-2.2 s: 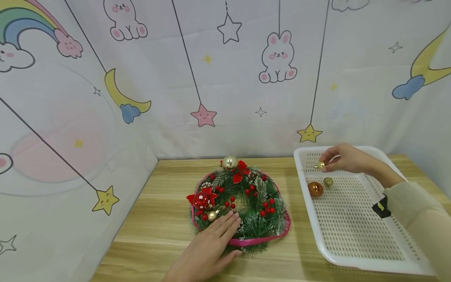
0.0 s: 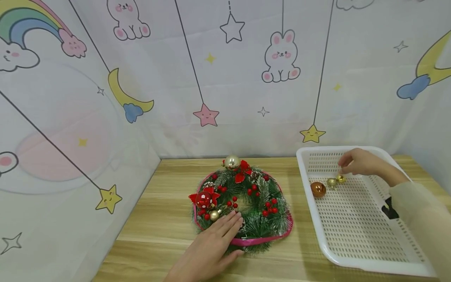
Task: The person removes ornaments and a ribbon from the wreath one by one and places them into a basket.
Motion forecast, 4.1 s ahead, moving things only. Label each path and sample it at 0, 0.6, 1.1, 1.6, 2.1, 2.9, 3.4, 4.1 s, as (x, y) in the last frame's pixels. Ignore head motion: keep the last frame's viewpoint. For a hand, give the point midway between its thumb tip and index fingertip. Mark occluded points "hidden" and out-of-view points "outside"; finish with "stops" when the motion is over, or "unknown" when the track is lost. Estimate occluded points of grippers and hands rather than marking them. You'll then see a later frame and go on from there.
green Christmas wreath with pink ribbon: (242, 208) (242, 208) (242, 208) (242, 208) (242, 208) (239, 207) (230, 206) (224, 202)
large pale gold bauble: (232, 162) (232, 162) (232, 162) (232, 162) (232, 162) (233, 162) (240, 162) (248, 167)
shiny red bauble: (204, 202) (204, 202) (204, 202) (204, 202) (204, 202) (199, 196) (194, 179) (201, 166)
left hand: (240, 233) (239, 232) (242, 230) (246, 228) (250, 228) (237, 224) (213, 215) (196, 201)
right hand: (333, 169) (303, 158) (280, 151) (255, 148) (244, 162) (241, 171) (245, 174) (254, 184)

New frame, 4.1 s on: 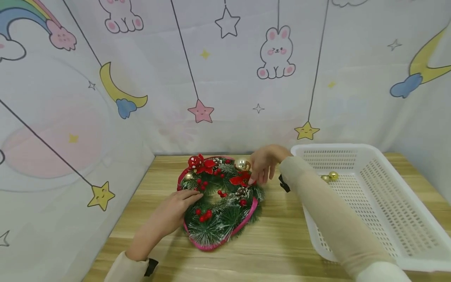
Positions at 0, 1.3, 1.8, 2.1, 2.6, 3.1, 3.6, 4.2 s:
large pale gold bauble: (242, 164) (241, 164) (240, 164) (239, 162) (239, 156) (244, 153) (248, 151) (253, 152)
left hand: (190, 199) (232, 202) stops
right hand: (248, 181) (238, 165) (237, 167) (236, 165) (237, 159) (241, 151) (244, 151) (251, 150)

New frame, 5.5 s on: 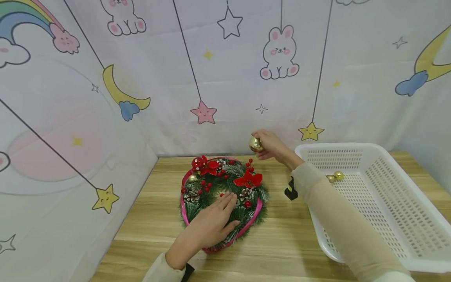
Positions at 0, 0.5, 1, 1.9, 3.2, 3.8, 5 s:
right hand: (249, 135) (250, 142) (256, 146) (248, 145) (247, 145) (249, 153) (249, 150)

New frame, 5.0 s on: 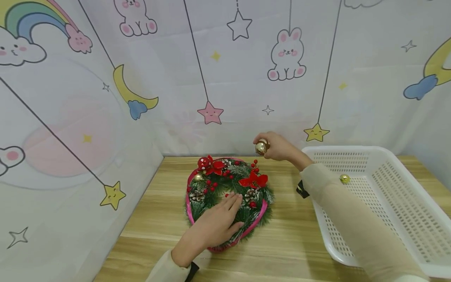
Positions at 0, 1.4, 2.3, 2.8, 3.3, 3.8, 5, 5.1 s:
large pale gold bauble: (262, 147) (273, 142) (302, 147) (323, 159) (340, 171) (352, 184) (340, 199) (340, 199)
right hand: (256, 150) (264, 143) (287, 149) (311, 163) (331, 174) (343, 185) (311, 163) (298, 161)

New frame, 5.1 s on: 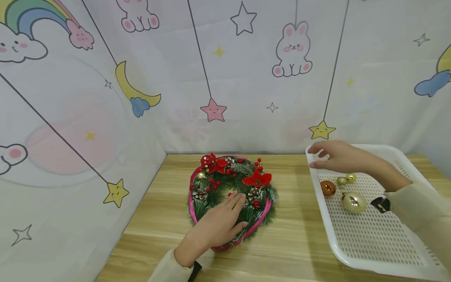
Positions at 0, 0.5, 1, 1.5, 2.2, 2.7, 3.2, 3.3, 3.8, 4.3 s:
shiny red bauble: (206, 161) (206, 161) (206, 161) (210, 161) (233, 156) (234, 157) (234, 157) (234, 157) (236, 151) (236, 148)
right hand: (303, 160) (252, 159) (233, 161) (237, 169) (253, 186) (248, 167) (229, 152) (229, 152) (230, 149) (230, 147)

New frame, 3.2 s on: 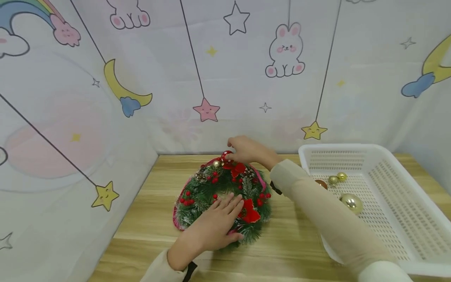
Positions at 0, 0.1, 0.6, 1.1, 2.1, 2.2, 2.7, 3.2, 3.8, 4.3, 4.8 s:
shiny red bauble: (228, 157) (228, 158) (230, 152) (230, 148) (227, 148) (226, 149) (218, 147) (216, 148) (222, 141) (236, 145) (261, 147)
right hand: (223, 152) (223, 153) (224, 150) (224, 147) (221, 149) (219, 150) (211, 148) (209, 149) (215, 142) (230, 145) (256, 149)

